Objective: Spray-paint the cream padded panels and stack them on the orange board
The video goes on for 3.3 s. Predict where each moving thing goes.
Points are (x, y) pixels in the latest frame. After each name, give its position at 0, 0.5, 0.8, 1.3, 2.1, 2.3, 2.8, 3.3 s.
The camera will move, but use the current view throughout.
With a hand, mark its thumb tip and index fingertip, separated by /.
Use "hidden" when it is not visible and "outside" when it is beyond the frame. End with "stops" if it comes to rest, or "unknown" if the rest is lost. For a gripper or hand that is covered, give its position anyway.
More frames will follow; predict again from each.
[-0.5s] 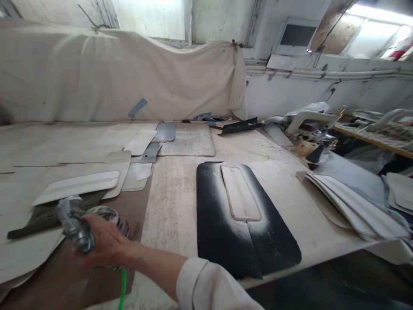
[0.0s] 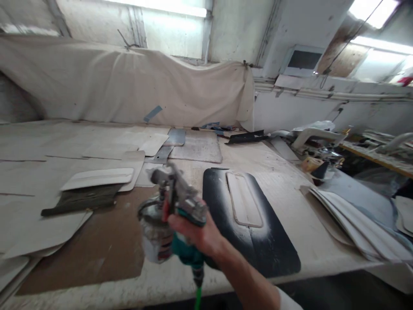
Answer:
metal spray gun with teal grip: (174, 220) (283, 263) (275, 254) (267, 236) (260, 229) (258, 228) (259, 233) (258, 235)
right hand: (170, 219)/(169, 213) (283, 251)/(282, 247) (276, 241)/(276, 251) (263, 223)/(266, 231) (254, 217)/(258, 224) (252, 217)/(252, 221) (253, 220)/(252, 221) (254, 223)/(255, 226)

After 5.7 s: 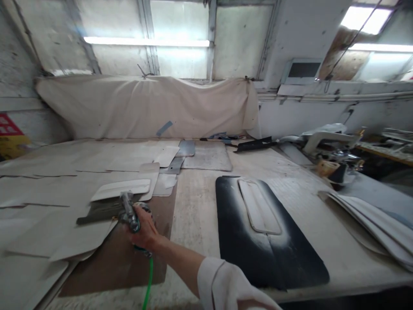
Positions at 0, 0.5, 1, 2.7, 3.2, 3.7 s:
metal spray gun with teal grip: (134, 222) (139, 218) (138, 212) stops
black masking sheet: (232, 226) (232, 226) (232, 226) hidden (226, 181) (228, 182)
cream padded panel: (259, 207) (259, 207) (259, 207) (259, 207) (242, 182) hidden
right hand: (125, 228)/(126, 215) (134, 248)/(145, 204) (287, 260)/(284, 245) (314, 250)/(303, 241) (259, 171)/(263, 166) unknown

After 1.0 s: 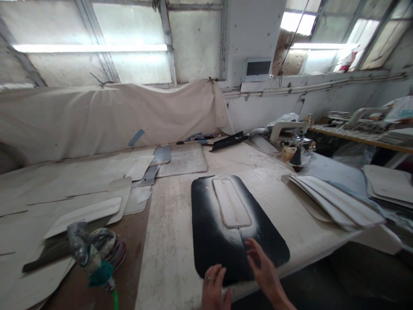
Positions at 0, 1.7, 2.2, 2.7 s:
black masking sheet: (208, 226) hidden (193, 187) (195, 188)
cream padded panel: (231, 202) (231, 202) (213, 183) hidden
right hand: (249, 254)/(247, 239) (276, 235)/(269, 228) (219, 173)/(224, 166) unknown

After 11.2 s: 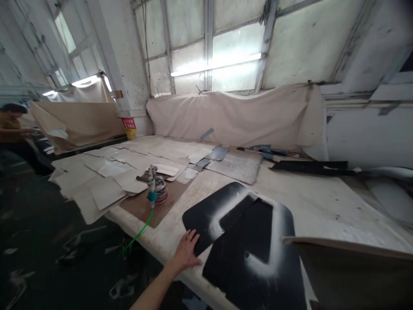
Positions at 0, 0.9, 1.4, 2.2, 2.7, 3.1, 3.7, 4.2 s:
black masking sheet: (212, 214) (215, 159) (222, 162) (225, 160) (225, 160) (225, 160) (223, 162) (223, 164)
cream padded panel: hidden (222, 197) (234, 206) (249, 217) (255, 217) (256, 218) (254, 213) (259, 220)
left hand: (199, 261)/(199, 235) (205, 143)/(206, 147) (212, 143)/(211, 147) (215, 142)/(214, 145) (216, 144)/(214, 148) (217, 145)/(215, 148) (215, 146)/(214, 149) (211, 145)/(211, 147)

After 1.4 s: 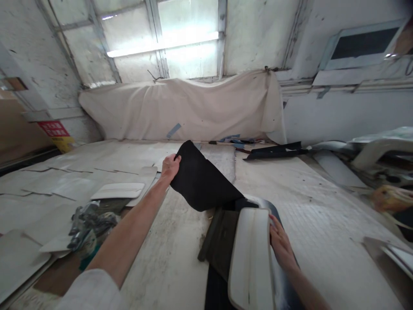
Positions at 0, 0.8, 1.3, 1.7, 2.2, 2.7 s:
cream padded panel: (231, 256) (247, 248) (251, 241) (252, 240) (251, 240) (258, 245)

